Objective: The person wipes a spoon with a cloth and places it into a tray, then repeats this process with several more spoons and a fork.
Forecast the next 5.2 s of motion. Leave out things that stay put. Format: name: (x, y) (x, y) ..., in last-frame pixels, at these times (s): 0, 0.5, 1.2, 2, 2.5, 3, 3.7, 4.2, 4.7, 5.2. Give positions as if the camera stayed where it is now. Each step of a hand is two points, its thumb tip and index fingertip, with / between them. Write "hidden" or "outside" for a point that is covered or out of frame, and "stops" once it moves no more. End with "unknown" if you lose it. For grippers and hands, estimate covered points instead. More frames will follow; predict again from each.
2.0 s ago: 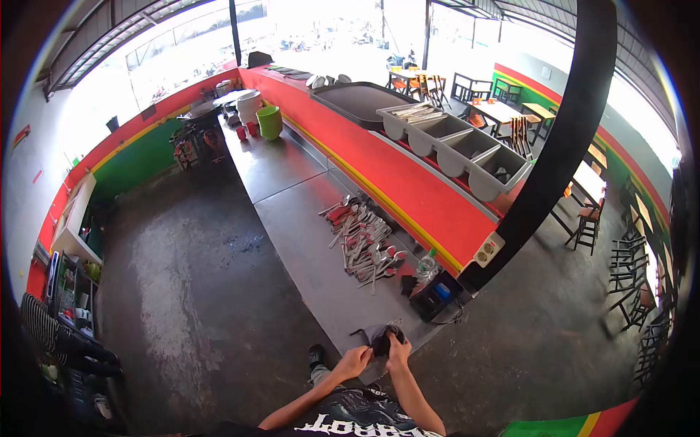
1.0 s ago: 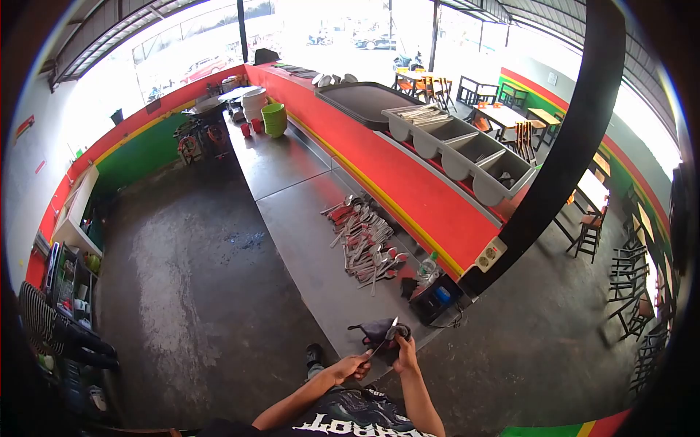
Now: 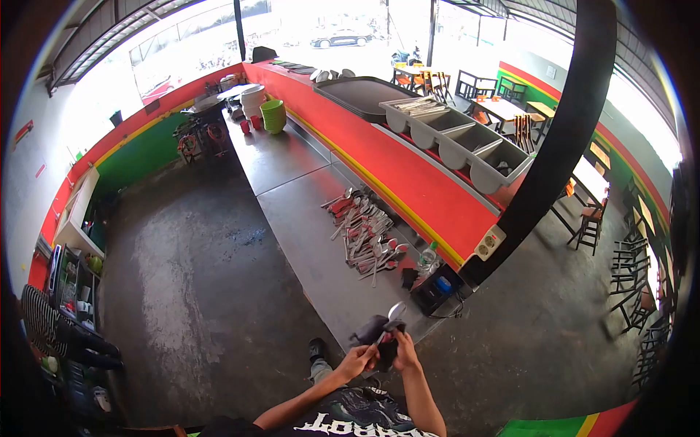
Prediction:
dark grey cloth: (380, 338) (378, 345) (364, 354) (367, 339) (364, 313) (364, 313) (364, 313) (364, 313) (368, 307) (362, 304)
metal spoon: (385, 329) (378, 328) (348, 321) (320, 268) (359, 263) (406, 235) (485, 152) hidden hidden hidden
left hand: (373, 346)/(378, 358) (367, 330)/(365, 332) (339, 307)/(344, 316) (317, 264)/(321, 268) (356, 261)/(361, 266) (404, 231)/(408, 239) (489, 147)/(484, 155) (379, 275)/(375, 272) (374, 277)/(368, 275) (363, 282)/(359, 276)
right hand: (398, 328)/(388, 329) (381, 339)/(378, 341) (365, 351)/(360, 345) (366, 326)/(365, 321) (362, 290)/(355, 290) (387, 263)/(391, 261) (476, 164)/(488, 160) (345, 325)/(361, 310) (351, 314)/(363, 305) (363, 311)/(371, 310)

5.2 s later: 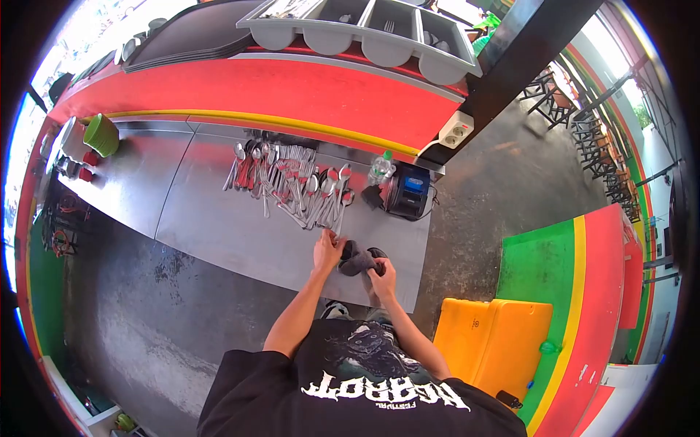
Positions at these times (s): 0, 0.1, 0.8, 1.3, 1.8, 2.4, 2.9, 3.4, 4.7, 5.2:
dark grey cloth: (361, 261) (363, 259) (384, 262) (395, 273) (413, 291) (431, 274) (443, 258) (437, 286) (447, 283) (449, 287)
metal spoon: hidden hidden (346, 230) (379, 245) (401, 267) (430, 296) (434, 275) (434, 268) (421, 289) (432, 279)
long metal spoon: hidden hidden (349, 223) (361, 234) stops
left hand: (341, 239)/(333, 236) (345, 239)/(336, 236) (345, 251)/(344, 252) (389, 281)/(387, 273) (409, 300)/(403, 297) (435, 308)/(432, 308) (434, 301)/(434, 299) (437, 299)/(441, 300) (412, 315)/(412, 306) (431, 302)/(436, 311)
right hand: (369, 268)/(374, 261) (373, 267)/(379, 259) (397, 265)/(396, 255) (397, 269)/(398, 261) (408, 285)/(405, 272) (428, 266)/(424, 255) (446, 244)/(442, 238) (437, 276)/(432, 278) (444, 254)/(437, 255) (447, 268)/(432, 273)

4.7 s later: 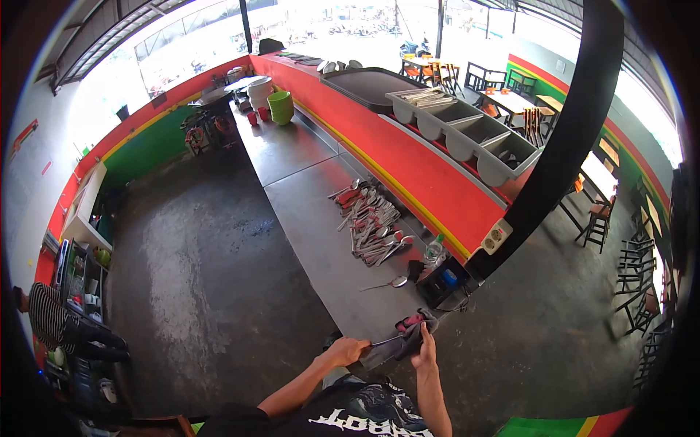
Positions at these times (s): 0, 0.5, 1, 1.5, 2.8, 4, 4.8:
dark grey cloth: (405, 338) (401, 335) (403, 334) (431, 336) (369, 285) (373, 316) (381, 329)
metal spoon: (386, 341) (396, 326) (412, 323) (403, 351) (449, 195) hidden hidden
left hand: (362, 351)/(368, 347) (380, 344)/(378, 355) (395, 348)/(398, 356) (389, 364)/(384, 373) (426, 221)/(421, 230) (363, 289)/(359, 287) (360, 294)/(358, 293)
right hand: (423, 324)/(419, 324) (416, 333)/(403, 330) (406, 333)/(402, 336) (433, 329)/(438, 325) (433, 205)/(430, 211) (352, 317)/(373, 300) (383, 319)/(392, 319)

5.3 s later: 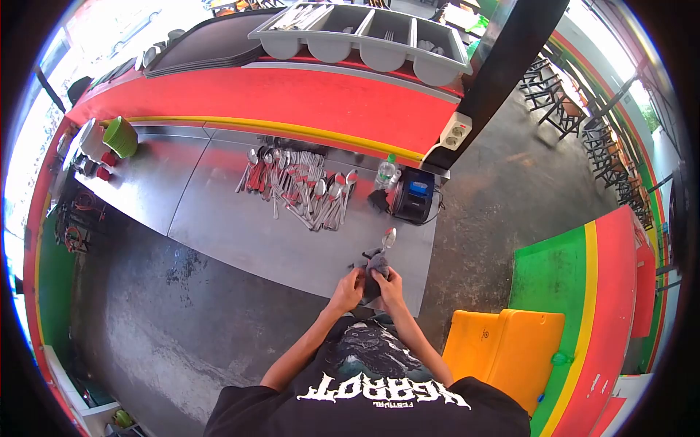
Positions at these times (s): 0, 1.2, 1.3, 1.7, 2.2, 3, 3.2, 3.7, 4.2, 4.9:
dark grey cloth: (374, 276) (430, 235) (414, 239) (386, 249) (423, 243) (416, 247) (410, 257) (390, 268) (422, 254) (374, 268)
long metal spoon: (382, 250) (372, 246) (373, 244) (377, 263) (383, 249) (388, 260) (386, 252) (391, 250) (387, 275) (383, 256)
left hand: (362, 282)/(363, 277) (361, 275)/(361, 274) (362, 272)/(363, 271) (368, 278)/(367, 277) (367, 275)/(368, 273) (366, 284)/(368, 281) (366, 279)/(372, 278) (374, 280)/(380, 283) (367, 292)/(371, 295) (363, 284)/(368, 284)
right hand: (374, 271)/(373, 266) (430, 233)/(435, 228) (407, 246)/(414, 237) (386, 259)/(392, 240) (423, 242)/(429, 241) (425, 242)/(430, 238) (415, 251)/(409, 249) (384, 266)/(383, 262) (425, 243)/(431, 242) (379, 277)/(381, 259)

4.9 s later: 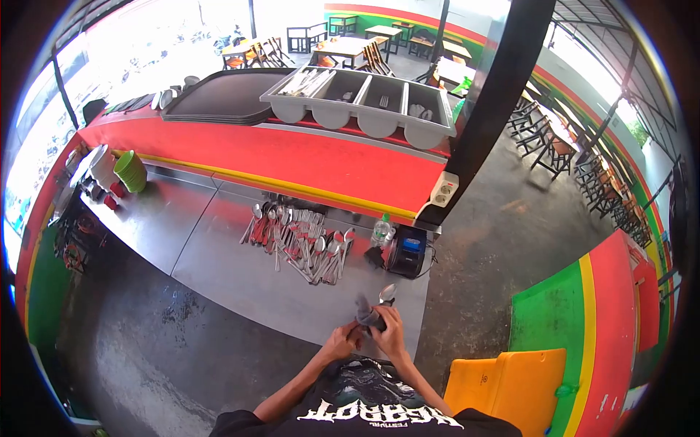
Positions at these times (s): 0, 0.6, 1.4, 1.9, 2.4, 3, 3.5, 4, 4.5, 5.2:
dark grey cloth: (369, 317) (393, 305) (372, 311) (372, 311) (372, 311) (368, 300) (367, 302) (365, 304) (367, 307) (357, 328)
long metal spoon: (377, 307) (360, 286) (399, 203) (423, 119) hidden hidden hidden hidden hidden hidden
long metal spoon: hidden hidden hidden hidden hidden hidden hidden (320, 261) (347, 305) (363, 305)
left hand: (358, 331)/(364, 331) (347, 314)/(356, 316) (398, 226)/(401, 230) (431, 114)/(434, 135) (376, 261)/(371, 261) (343, 274)/(337, 273) (341, 276)/(334, 271) (329, 277)/(325, 275) (345, 316)/(346, 319) (350, 334)/(349, 332)
right hand: (374, 325)/(375, 308) (386, 303)/(394, 294) (407, 223)/(398, 223) (437, 123)/(425, 121) (382, 268)/(386, 259) (363, 321)/(369, 301) (365, 322)/(370, 303) (363, 323)/(374, 304) (367, 318)/(374, 305) (356, 334)/(366, 319)

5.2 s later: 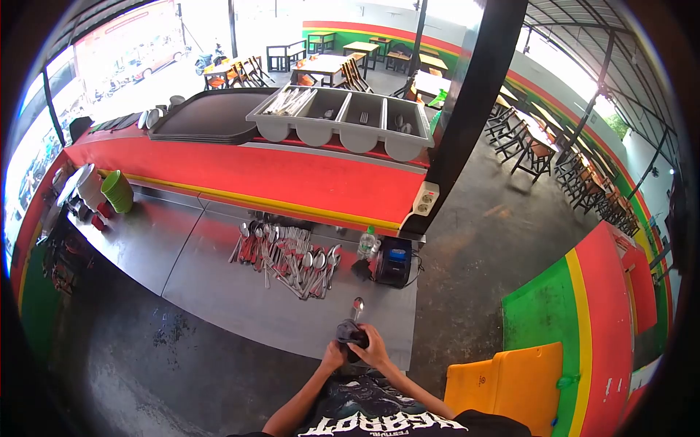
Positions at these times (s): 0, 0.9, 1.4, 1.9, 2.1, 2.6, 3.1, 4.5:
dark grey cloth: (351, 335) (376, 314) (416, 299) (374, 328) (393, 311) (411, 304) (380, 329) (374, 329)
long metal spoon: (354, 316) (362, 336) (367, 319) (375, 309) (378, 325) (376, 330) (380, 314) (370, 314)
left hand: (344, 345)/(342, 343) (359, 344)/(357, 344) (356, 345)/(359, 348) (357, 340)/(359, 338) (364, 346)/(366, 346) (362, 349)/(365, 355) (365, 345)/(371, 352) (357, 348)/(357, 356)
right hand: (350, 343)/(359, 328) (371, 321)/(384, 310) (413, 299)/(425, 296) (368, 339)/(379, 325) (384, 323)/(397, 310) (417, 302)/(418, 298) (372, 331)/(378, 324) (365, 341)/(376, 326)

